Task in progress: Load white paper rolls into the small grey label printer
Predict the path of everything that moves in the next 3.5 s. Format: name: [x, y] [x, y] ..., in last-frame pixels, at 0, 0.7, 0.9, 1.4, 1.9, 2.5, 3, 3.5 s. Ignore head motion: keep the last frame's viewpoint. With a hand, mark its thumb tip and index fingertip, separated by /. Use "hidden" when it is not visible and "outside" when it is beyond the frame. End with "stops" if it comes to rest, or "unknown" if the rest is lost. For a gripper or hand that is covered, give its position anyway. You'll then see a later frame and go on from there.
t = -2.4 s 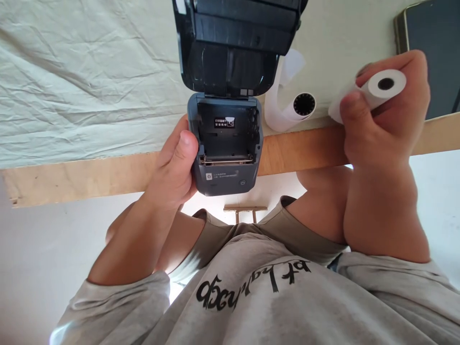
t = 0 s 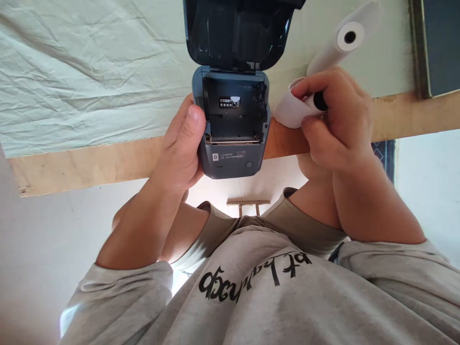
small grey label printer: [231, 123] [232, 122] [232, 122] [231, 122] [226, 141] [228, 121] [233, 120] [235, 118]
thin white paper roll with wide black core: [300, 105] [331, 102] [325, 112] [336, 106] [253, 101] [237, 123] [238, 130] [241, 159]
left hand: [191, 97]/[227, 96] [177, 99]/[227, 96] [188, 99]/[227, 95] [190, 104]/[227, 98] [192, 106]/[222, 101] [181, 105]/[224, 100] [228, 161]/[220, 100] [228, 165]/[218, 98]
right hand: [299, 121]/[291, 102] [330, 121]/[322, 74] [299, 130]/[310, 105] [303, 137]/[310, 74] [241, 100]/[238, 103] [249, 123]/[247, 135] [262, 123]/[286, 32] [251, 142]/[247, 65]

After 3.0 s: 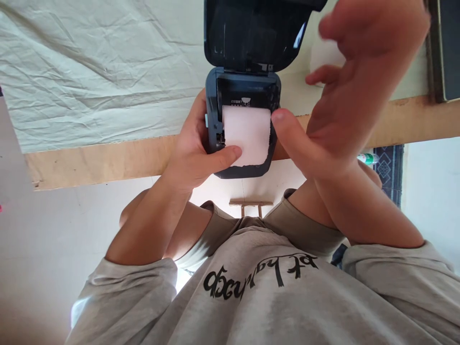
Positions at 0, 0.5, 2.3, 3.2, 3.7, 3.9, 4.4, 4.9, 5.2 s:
thin white paper roll with wide black core: [247, 130] [251, 159] [246, 149] [248, 113] [250, 120] [253, 124] [364, 81] [295, 89] [296, 90]
left hand: [236, 161]/[231, 101] [237, 165]/[229, 99] [208, 101]/[229, 107] [216, 107]/[235, 91] [215, 111]/[236, 97] [214, 106]/[233, 97] [208, 100]/[231, 94] [211, 106]/[234, 93] [210, 104]/[233, 93]
right hand: [275, 125]/[303, 35] [262, 143]/[261, 67] [265, 139]/[266, 79] unknown

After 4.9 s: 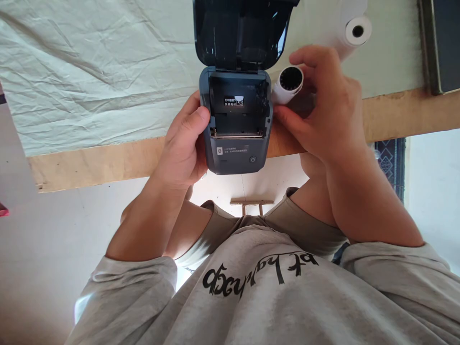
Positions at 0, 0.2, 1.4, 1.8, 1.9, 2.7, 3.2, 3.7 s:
small grey label printer: [236, 119] [237, 119] [236, 121] [237, 120] [237, 120] [229, 126] [237, 122] [238, 122]
thick white paper roll with small core: [349, 38] [349, 38] [342, 65] [389, 48] [384, 50] [233, 120] [240, 130] [239, 162]
left hand: [203, 106]/[226, 93] [202, 103]/[225, 93] [201, 100]/[225, 95] [202, 101]/[225, 94] [203, 101]/[226, 94] [206, 111]/[222, 104] [228, 161]/[220, 86] [225, 168]/[214, 83]
right hand: [281, 118]/[286, 71] [335, 82]/[376, 1] [331, 94]/[329, 50] [385, 54]/outside unknown

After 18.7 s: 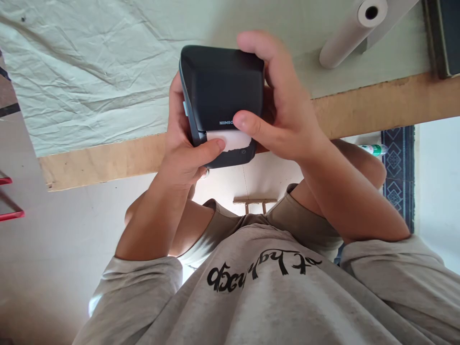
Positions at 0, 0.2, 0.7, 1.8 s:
small grey label printer: [222, 103] [222, 106] [225, 106] [228, 121]
left hand: [222, 143]/[199, 71] [217, 131]/[203, 75] [206, 101]/[212, 84] [211, 120]/[217, 103]
right hand: [237, 120]/[232, 49] [232, 129]/[227, 47] [243, 119]/[230, 60] [285, 125]/[291, 118]

